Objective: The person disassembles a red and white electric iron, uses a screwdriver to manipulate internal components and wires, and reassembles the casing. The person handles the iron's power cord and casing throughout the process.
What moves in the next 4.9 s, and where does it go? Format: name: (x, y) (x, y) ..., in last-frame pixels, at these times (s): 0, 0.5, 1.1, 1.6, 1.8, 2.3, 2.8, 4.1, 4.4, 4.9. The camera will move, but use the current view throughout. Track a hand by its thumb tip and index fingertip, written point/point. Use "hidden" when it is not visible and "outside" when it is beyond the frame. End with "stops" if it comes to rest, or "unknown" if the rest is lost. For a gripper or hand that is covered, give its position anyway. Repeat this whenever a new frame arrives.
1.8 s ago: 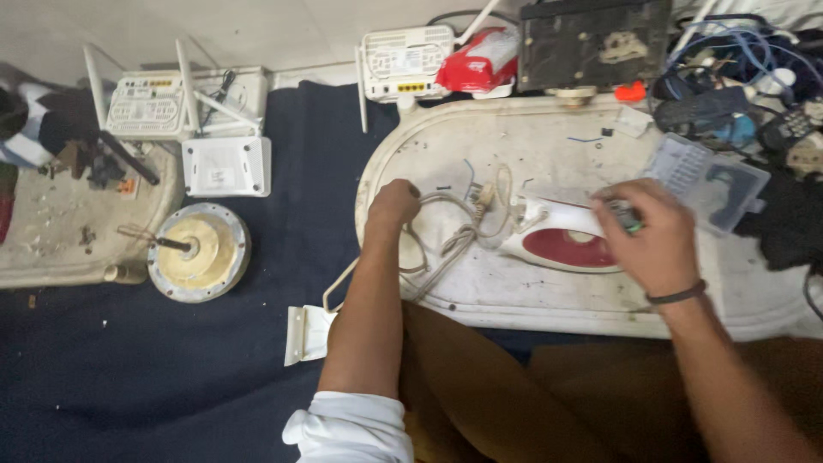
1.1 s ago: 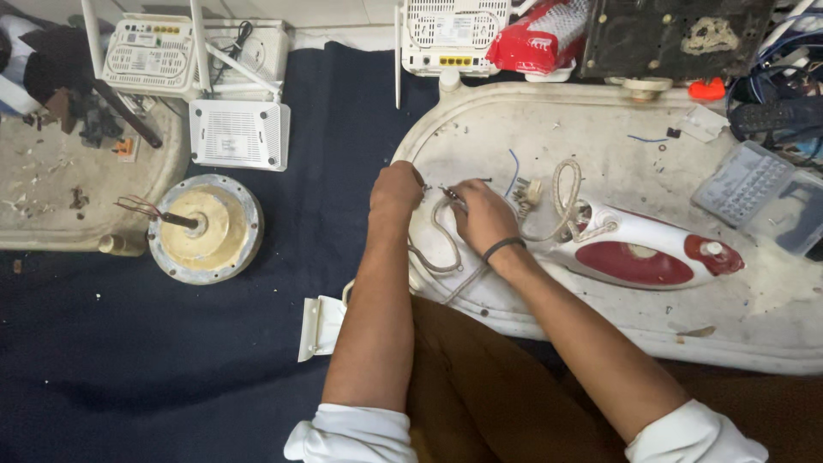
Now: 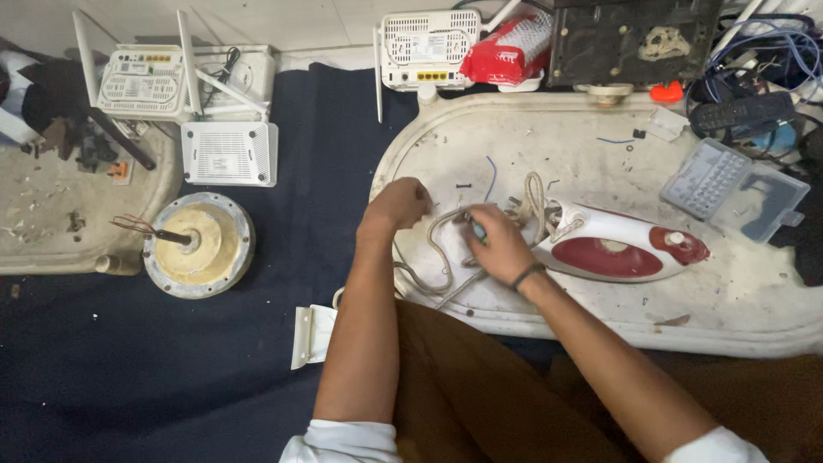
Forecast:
red and white electric iron: (617, 246) (617, 246) (617, 246) (612, 247) (608, 241) (597, 224) (593, 218) (590, 219) (583, 224) (573, 222)
green-handled screwdriver: (476, 228) (519, 281) (568, 277) (675, 235) (668, 224) (647, 226) (643, 233) (641, 253) (656, 231) (626, 243)
left hand: (425, 204)/(424, 203) (484, 256)/(487, 255) (536, 277)/(542, 277) (555, 260)/(562, 243) (549, 242)/(547, 229) (543, 222)/(525, 188) (573, 252)/(535, 195) (603, 241)/(593, 215) (605, 233)/(587, 211) (612, 235)/(580, 216)
right hand: (462, 229)/(459, 219) (498, 286)/(500, 264) (548, 283)/(550, 269) (646, 224)/(653, 217) (644, 218)/(648, 215) (619, 229)/(616, 220) (618, 239)/(615, 241) (626, 223)/(618, 227) (628, 229)/(623, 228) (602, 255)/(602, 247)

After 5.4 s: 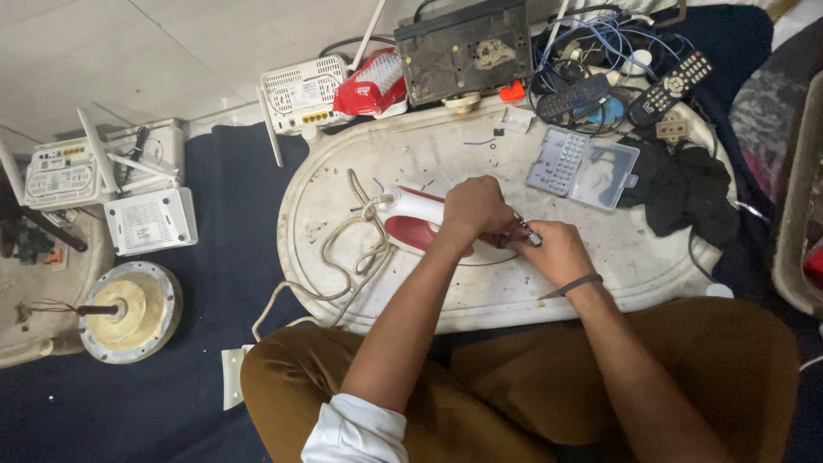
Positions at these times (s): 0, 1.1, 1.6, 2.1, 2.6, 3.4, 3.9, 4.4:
green-handled screwdriver: (530, 233) (534, 235) (557, 222) (546, 221) (512, 211) (513, 210) (513, 210) (518, 215)
left hand: (511, 221)/(493, 212) (513, 220)/(500, 213) (516, 206)/(526, 185) (510, 229)/(514, 211) (489, 209)/(484, 180) (492, 210)/(492, 182) (494, 216)/(494, 183) (487, 219)/(506, 188)
right hand: (513, 246)/(519, 232) (513, 247)/(522, 238) (528, 222)/(527, 222) (527, 215)/(519, 220) (515, 224)/(504, 193) (516, 220)/(508, 193) (521, 219)/(508, 194) (517, 223)/(518, 204)

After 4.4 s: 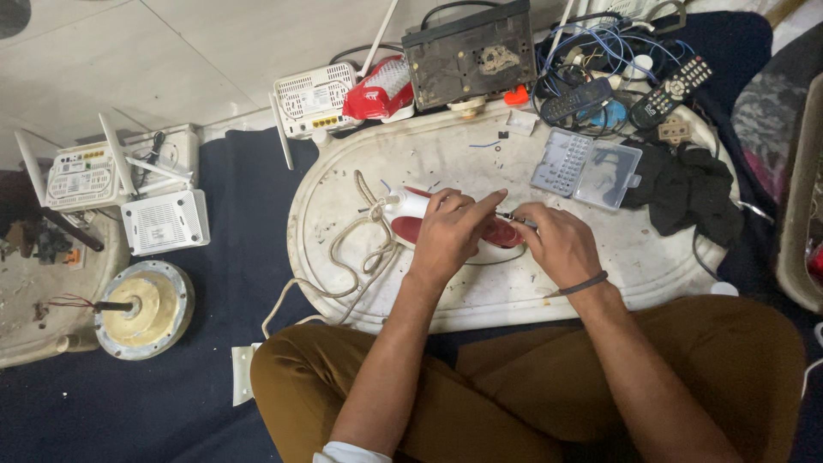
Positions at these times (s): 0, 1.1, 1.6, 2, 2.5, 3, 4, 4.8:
green-handled screwdriver: (516, 219) (522, 218) (523, 218) (536, 228) (540, 227) (569, 192) (604, 188) (570, 217)
small metal screw: hidden hidden hidden hidden hidden (500, 194) (535, 199) (519, 241)
left hand: (486, 222)/(503, 192) (488, 222)/(505, 192) (498, 227)/(507, 197) (509, 233)/(520, 209) (504, 226)/(517, 199) (512, 225)/(488, 169) (506, 231)/(503, 222) (518, 227)/(499, 216)
right hand: (515, 227)/(515, 209) (516, 227)/(523, 211) (517, 227)/(524, 211) (522, 227)/(524, 214) (521, 230)/(526, 211) (578, 195)/(579, 183) (615, 185)/(617, 179) (567, 218)/(570, 212)

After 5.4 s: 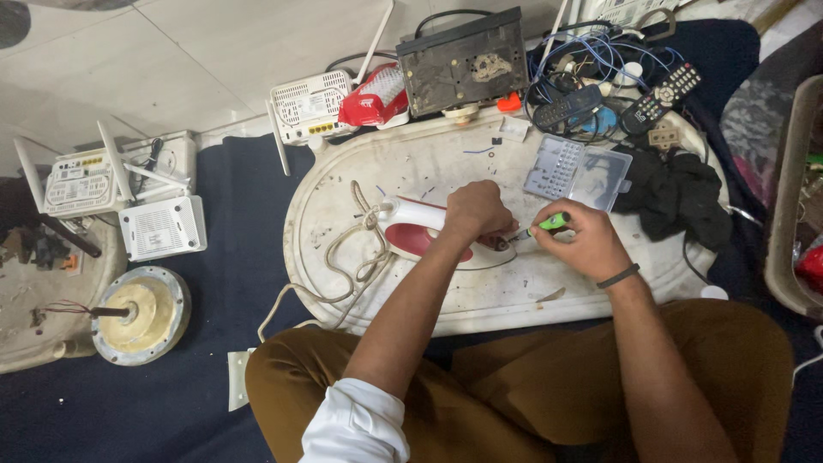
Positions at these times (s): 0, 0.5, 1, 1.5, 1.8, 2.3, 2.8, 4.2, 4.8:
green-handled screwdriver: (541, 228) (533, 230) (525, 228) stops
left hand: (509, 230)/(493, 217) (504, 226)/(494, 216) (502, 220)/(493, 214) stops
right hand: (534, 233)/(538, 223) (524, 238)/(529, 225) (511, 237)/(519, 226) (505, 238)/(522, 224) (502, 237)/(521, 222) (510, 240)/(517, 218) (502, 236)/(519, 222) (499, 235)/(519, 218) (502, 242)/(511, 221)

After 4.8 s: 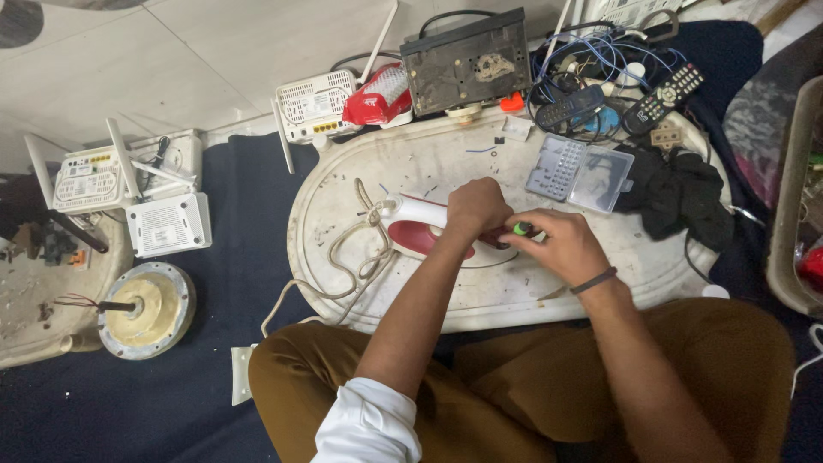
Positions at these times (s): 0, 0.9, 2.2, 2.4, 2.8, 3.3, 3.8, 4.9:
right hand: (504, 242)/(513, 222) (507, 240)/(515, 220) (504, 235)/(509, 206) (513, 239)/(507, 213) (508, 234)/(524, 216) (500, 233)/(522, 220) (520, 231)/(506, 202) (514, 235)/(506, 207)

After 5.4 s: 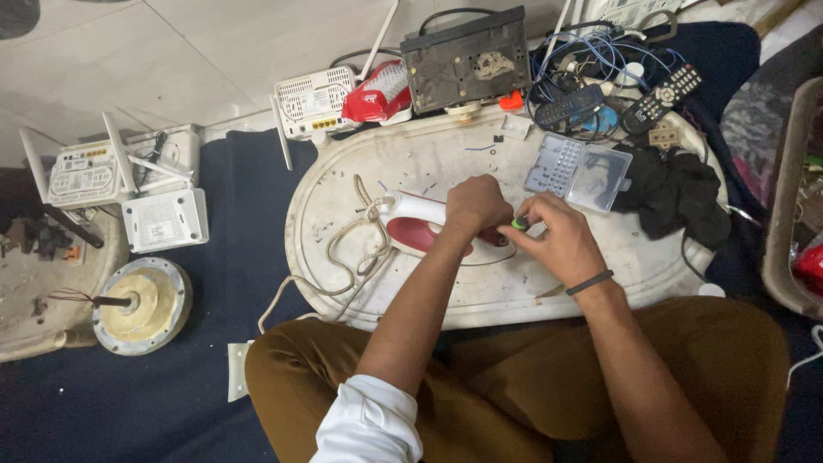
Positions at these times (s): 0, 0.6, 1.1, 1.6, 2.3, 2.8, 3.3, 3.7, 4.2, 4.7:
right hand: (505, 230)/(526, 216) (517, 233)/(509, 209) (515, 218)/(540, 221) (509, 224)/(518, 208) (504, 231)/(523, 218) (503, 225)/(530, 216) (511, 230)/(499, 198) (500, 233)/(523, 222) (503, 231)/(504, 196) (508, 230)/(518, 218)

